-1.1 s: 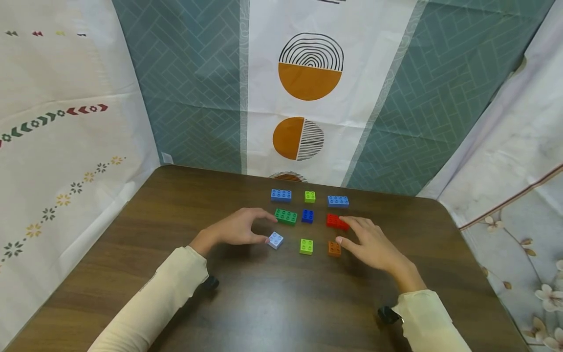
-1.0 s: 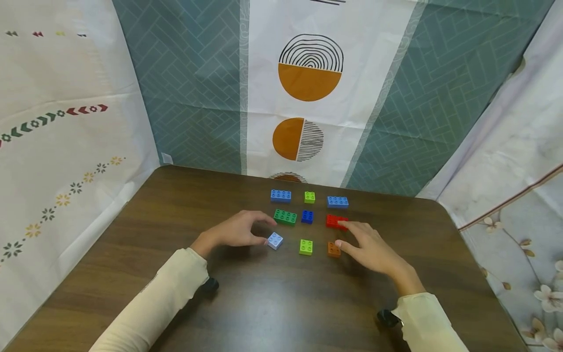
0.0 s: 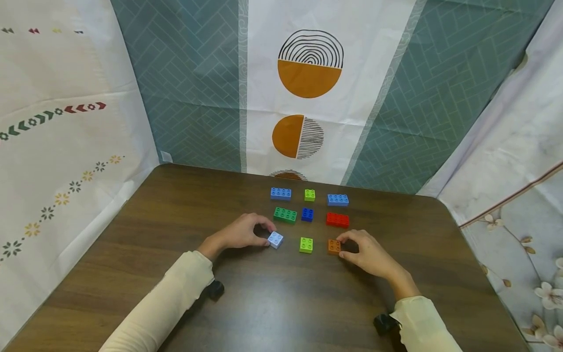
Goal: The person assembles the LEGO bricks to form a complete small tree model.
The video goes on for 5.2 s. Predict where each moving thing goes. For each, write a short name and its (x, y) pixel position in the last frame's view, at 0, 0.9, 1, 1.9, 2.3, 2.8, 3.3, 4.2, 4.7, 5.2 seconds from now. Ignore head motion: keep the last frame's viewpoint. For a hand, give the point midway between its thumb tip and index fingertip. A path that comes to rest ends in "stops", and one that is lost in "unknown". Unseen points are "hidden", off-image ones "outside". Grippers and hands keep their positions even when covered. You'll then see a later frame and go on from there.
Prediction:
pale blue square LEGO brick: (275, 239) (276, 247) (277, 248) (274, 254) (278, 261) stops
orange square LEGO brick: (334, 246) (322, 245) (320, 245) (282, 252) stops
left hand: (270, 239) (270, 249) (271, 250) stops
right hand: (336, 248) (325, 248) (320, 248) (284, 255) (280, 254) (279, 255) (279, 255) (282, 253) (299, 238) (308, 238)

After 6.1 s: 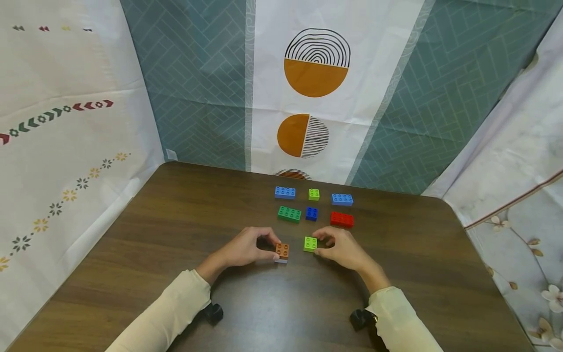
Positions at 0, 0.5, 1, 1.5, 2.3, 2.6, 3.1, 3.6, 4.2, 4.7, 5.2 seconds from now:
pale blue square LEGO brick: (281, 261) (281, 261) (283, 260) (287, 261) (293, 258) (295, 256) (296, 254) stops
orange square LEGO brick: (282, 251) (283, 251) (285, 250) (288, 253) (293, 253) (297, 251) (298, 249) stops
lime green square LEGO brick: (311, 244) (309, 244) (300, 240) (294, 243) (295, 244) (298, 242) (300, 239) stops
left hand: (277, 253) (277, 253) (279, 252) (282, 253) (288, 250) (291, 248) (295, 240) (296, 238) (295, 239) (295, 240) (292, 234)
right hand: (311, 246) (310, 245) (301, 242) (294, 244) (295, 246) (297, 244) stops

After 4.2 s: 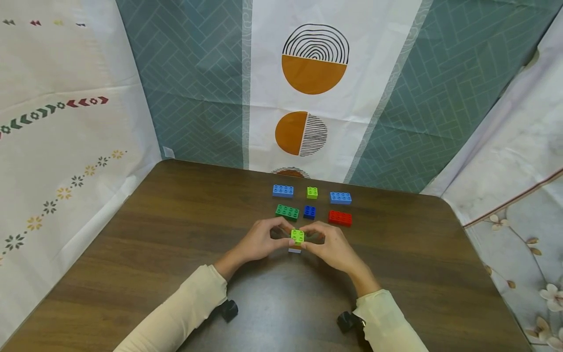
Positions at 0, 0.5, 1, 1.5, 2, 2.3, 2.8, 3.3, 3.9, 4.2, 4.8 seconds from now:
green rectangular LEGO brick: (287, 211) (287, 211) (287, 211) (287, 211) (288, 212) (289, 212) (284, 211) (279, 211) (283, 223) stops
left hand: (293, 238) (292, 239) (290, 233) (288, 208) (291, 211) (291, 213) (287, 212) (281, 213) (286, 225) stops

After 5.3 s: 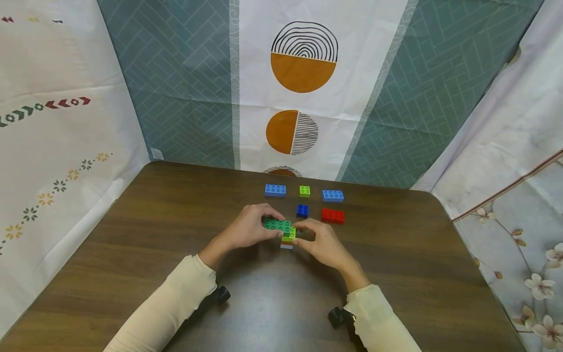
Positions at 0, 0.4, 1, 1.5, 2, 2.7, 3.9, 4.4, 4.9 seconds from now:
right hand: (290, 235) (289, 236) (289, 235) (288, 235) (287, 235) (297, 229) (332, 213) (331, 216) (328, 216)

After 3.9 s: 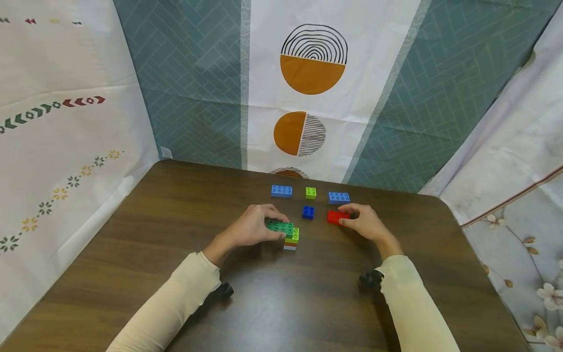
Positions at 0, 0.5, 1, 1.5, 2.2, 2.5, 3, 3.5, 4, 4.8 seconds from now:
red rectangular LEGO brick: (339, 217) (339, 218) (336, 218) (323, 222) (307, 230) stops
right hand: (338, 215) (337, 218) (334, 218) (321, 223) (301, 231) stops

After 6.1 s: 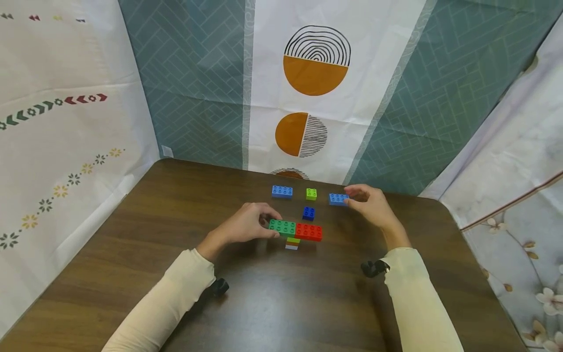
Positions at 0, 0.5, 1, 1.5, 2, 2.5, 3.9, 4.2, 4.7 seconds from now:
blue rectangular LEGO brick: (340, 199) (340, 199) (339, 199) (340, 200) (337, 196) (320, 201) (293, 224) stops
right hand: (343, 196) (349, 195) (344, 198) (345, 201) (342, 198) (325, 204) (297, 227) stops

